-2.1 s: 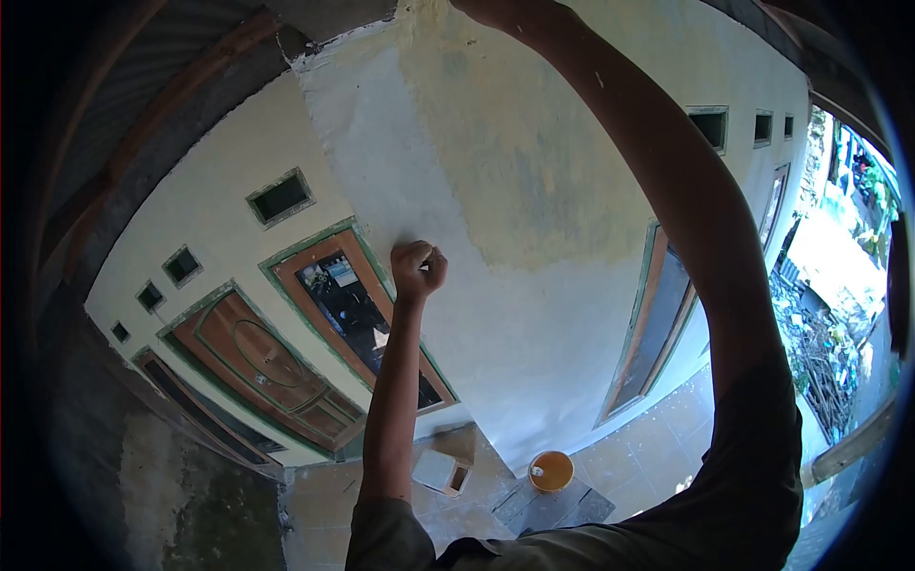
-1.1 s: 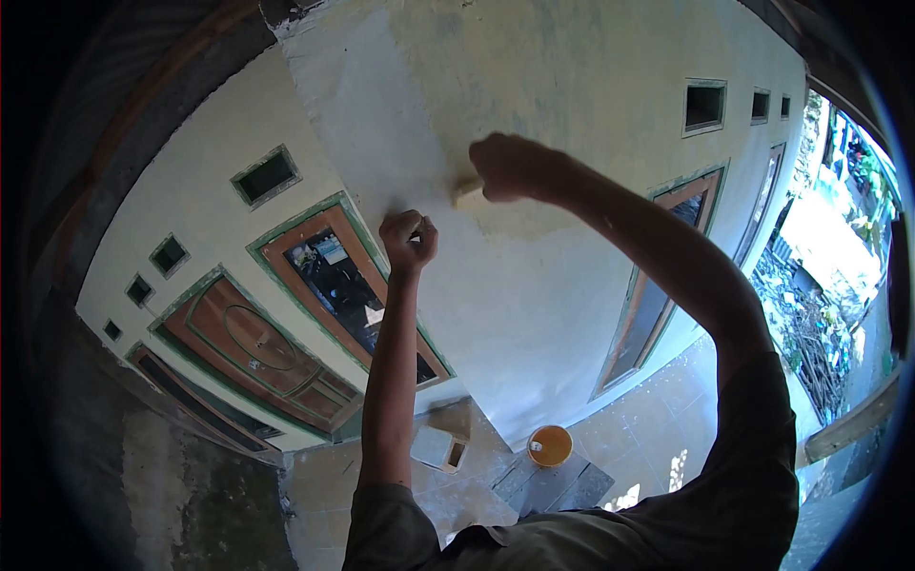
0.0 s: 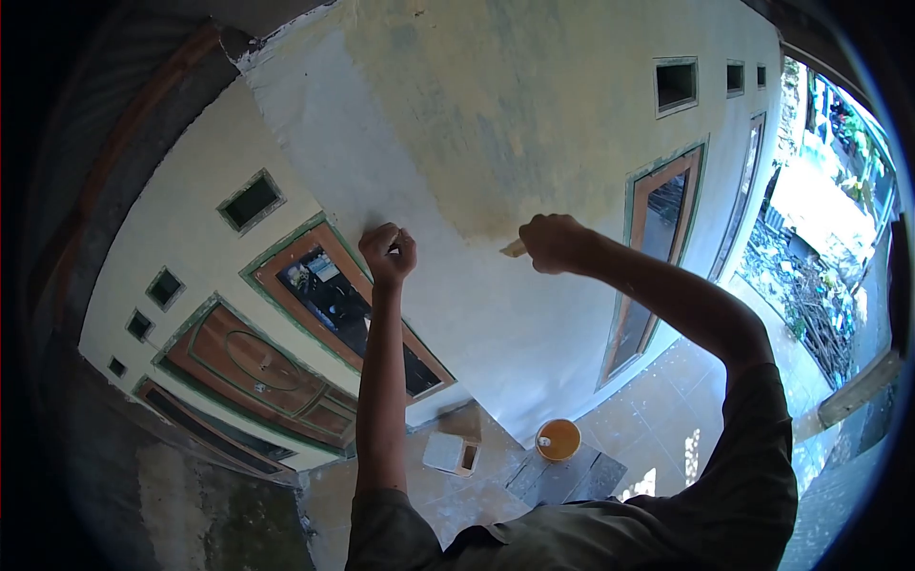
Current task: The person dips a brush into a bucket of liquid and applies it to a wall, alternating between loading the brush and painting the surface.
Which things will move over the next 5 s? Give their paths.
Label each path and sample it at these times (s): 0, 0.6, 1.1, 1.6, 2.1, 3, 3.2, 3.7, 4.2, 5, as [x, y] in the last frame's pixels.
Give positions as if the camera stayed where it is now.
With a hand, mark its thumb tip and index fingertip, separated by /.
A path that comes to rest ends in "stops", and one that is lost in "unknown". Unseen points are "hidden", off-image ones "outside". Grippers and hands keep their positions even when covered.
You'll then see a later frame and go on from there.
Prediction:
wide paint brush: [516, 247] [499, 214] [482, 186] [424, 101] [410, 8] [420, 37] [436, 45] [412, 45] [472, 184] [381, 11]
right hand: [538, 256]/[534, 247] outside [514, 225]/[512, 216] [441, 79]/[444, 76] [451, 39]/[447, 19] [422, 68]/[429, 65] [447, 79]/[445, 79] [444, 86]/[436, 65] [502, 170]/[500, 166] [421, 48]/[408, 31]

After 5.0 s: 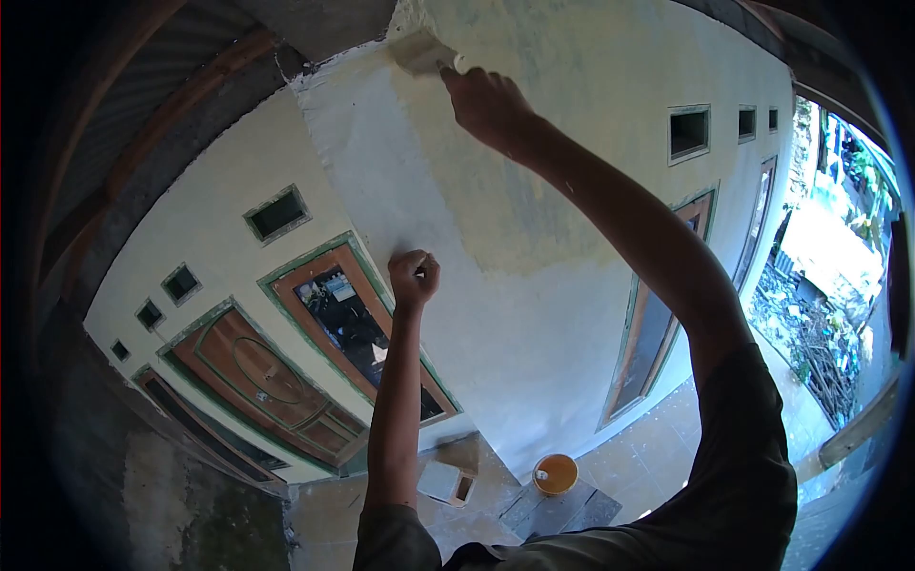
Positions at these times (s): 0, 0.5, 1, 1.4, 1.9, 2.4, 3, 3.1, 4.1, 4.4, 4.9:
wide paint brush: [427, 54] [520, 236] [474, 54] [493, 78] [483, 107] [538, 306] [525, 81] [520, 120] [585, 463] [577, 483] [569, 473]
left hand: [430, 256]/[420, 272] [430, 253]/[421, 271] [430, 254]/[420, 271] [430, 254]/[420, 271] [431, 255]/[419, 273] [429, 253]/[419, 272] [428, 253]/[420, 271] [429, 253]/[420, 271] [485, 433]/[487, 436] [526, 501]/[523, 502] [546, 503]/[537, 499]
right hand: [461, 93]/[450, 76] [531, 241]/[537, 224] [514, 71]/[511, 58] [523, 118]/[520, 103] [502, 152]/[501, 136] [554, 312]/[552, 303] [541, 129]/[533, 111] [541, 161]/[537, 138] [594, 474]/[600, 473] [584, 493]/[590, 487] [573, 478]/[576, 476]

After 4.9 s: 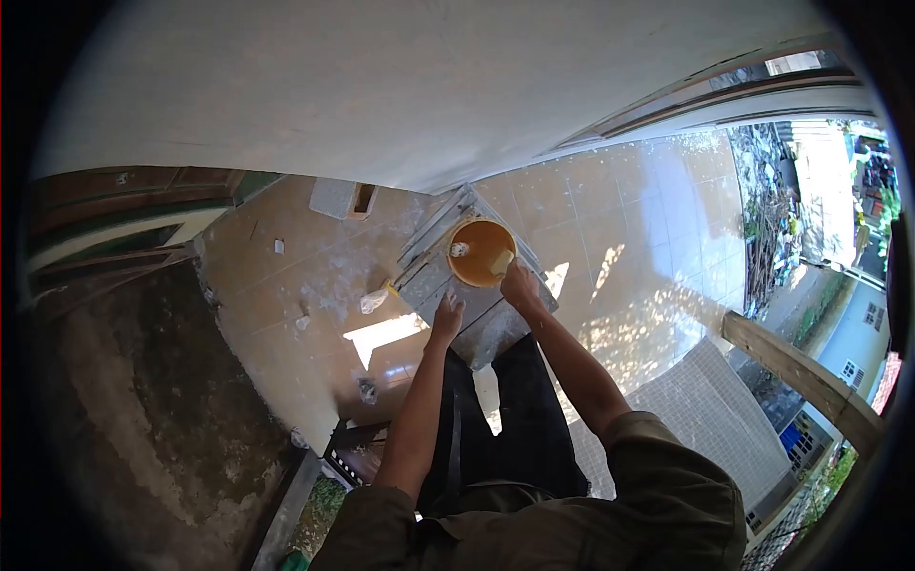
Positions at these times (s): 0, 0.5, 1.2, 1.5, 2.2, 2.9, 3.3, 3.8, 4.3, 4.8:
left hand: [463, 301]/[449, 285] [471, 287]/[459, 271] [467, 288]/[455, 274] [466, 287]/[456, 273] stops
right hand: [508, 276]/[513, 270] [501, 266]/[502, 266] [497, 264]/[496, 252] [495, 265]/[495, 256] [521, 310]/[525, 296] [521, 307]/[523, 300] [523, 306]/[525, 297] [522, 304]/[524, 297] [521, 305]/[525, 304] [522, 304]/[526, 304]

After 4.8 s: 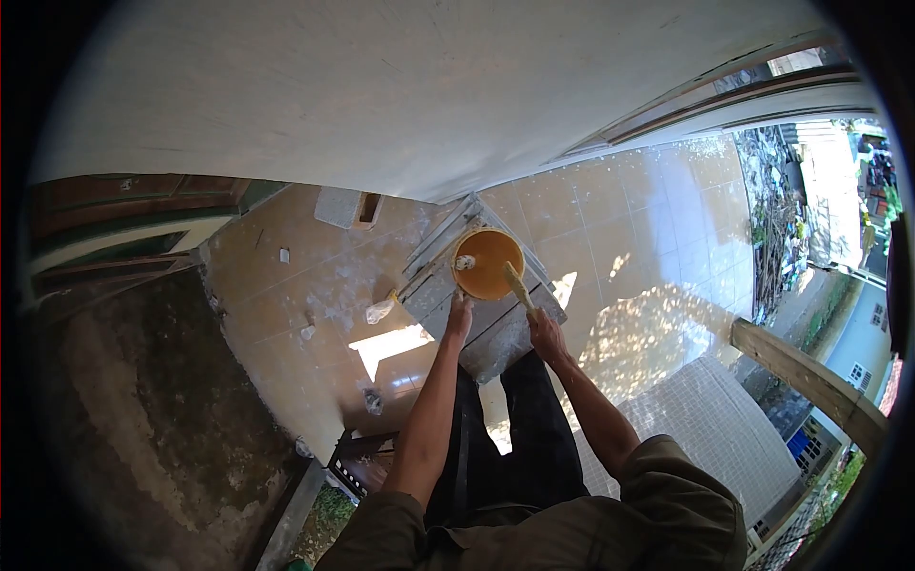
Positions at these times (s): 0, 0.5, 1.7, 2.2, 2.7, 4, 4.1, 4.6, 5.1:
wide paint brush: [518, 287] [516, 291] [546, 306] hidden hidden hidden hidden hidden hidden
left hand: [471, 298]/[467, 282] [472, 305]/[467, 288] [75, 381]/[54, 275] unknown
right hand: [530, 316]/[534, 317] [528, 321]/[532, 320] [562, 359]/[567, 351] unknown

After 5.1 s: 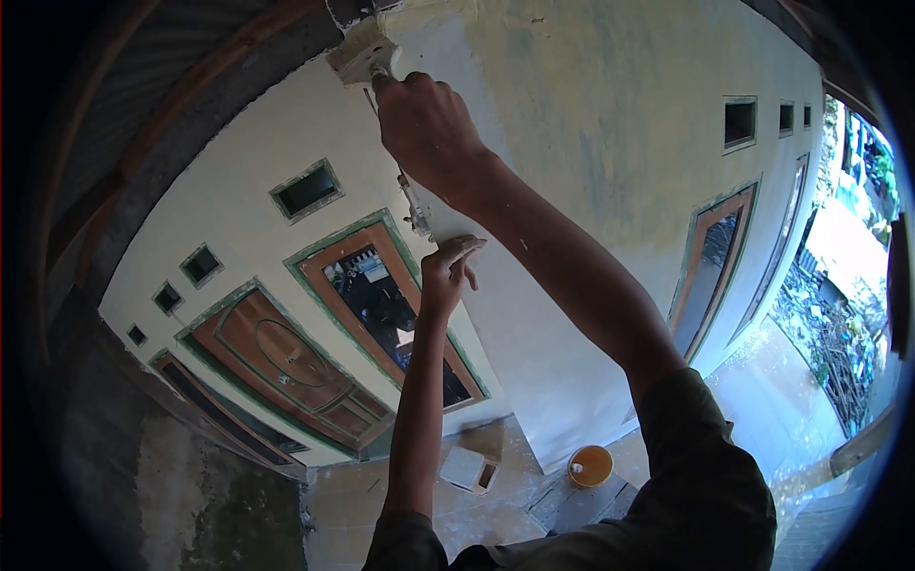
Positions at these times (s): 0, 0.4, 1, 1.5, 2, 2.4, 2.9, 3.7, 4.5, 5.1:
wide paint brush: [367, 56] [498, 24] [504, 14] [418, 51] [461, 26] [515, 79] [517, 71] outside [521, 205] [513, 150]
right hand: [398, 109]/[397, 100] [519, 62]/[519, 58] [511, 52]/[510, 45] [454, 100]/[452, 89] [496, 62]/[493, 53] [554, 102]/[549, 100] [558, 108]/[549, 96] [509, 28]/[504, 20] [554, 198]/[549, 187] [552, 199]/[536, 168]

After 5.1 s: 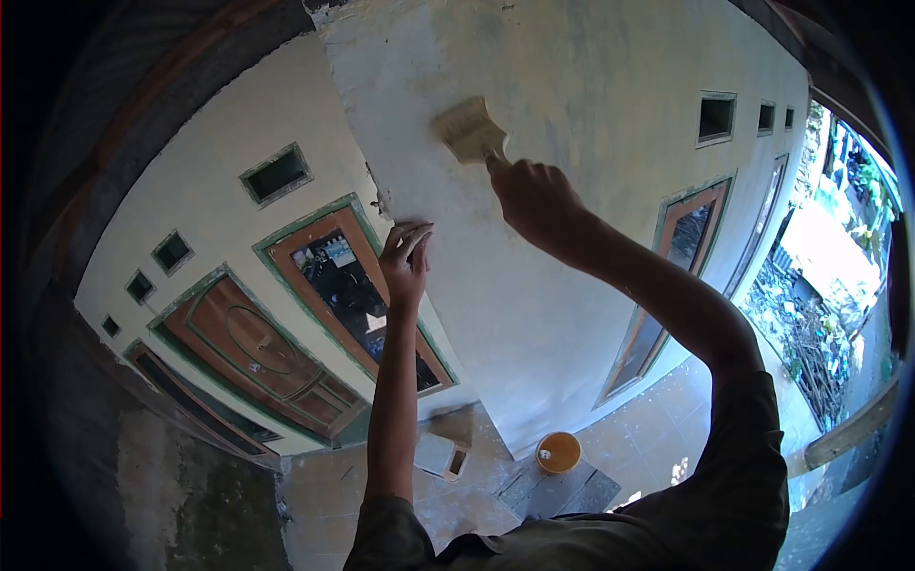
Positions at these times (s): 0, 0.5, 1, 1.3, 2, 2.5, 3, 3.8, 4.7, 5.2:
wide paint brush: [473, 134] [482, 215] outside [451, 87] [450, 132] outside [433, 10] [569, 417] [565, 451] [560, 449]
left hand: [426, 235]/[430, 225] [425, 237]/[430, 226] [426, 236]/[430, 225] [426, 235]/[430, 225] [425, 236]/[429, 226] [425, 235]/[428, 225] [426, 235]/[430, 225] [478, 362]/[473, 353] [554, 481]/[540, 469] [554, 479]/[541, 465]
right hand: [512, 184]/[496, 152] [517, 218]/[514, 209] [466, 22]/[458, 8] [492, 136]/[485, 114] [495, 116]/[485, 111] [472, 11]/outside [465, 64]/[460, 44] [578, 432]/[582, 434] [564, 458]/[567, 460] [559, 455]/[562, 458]

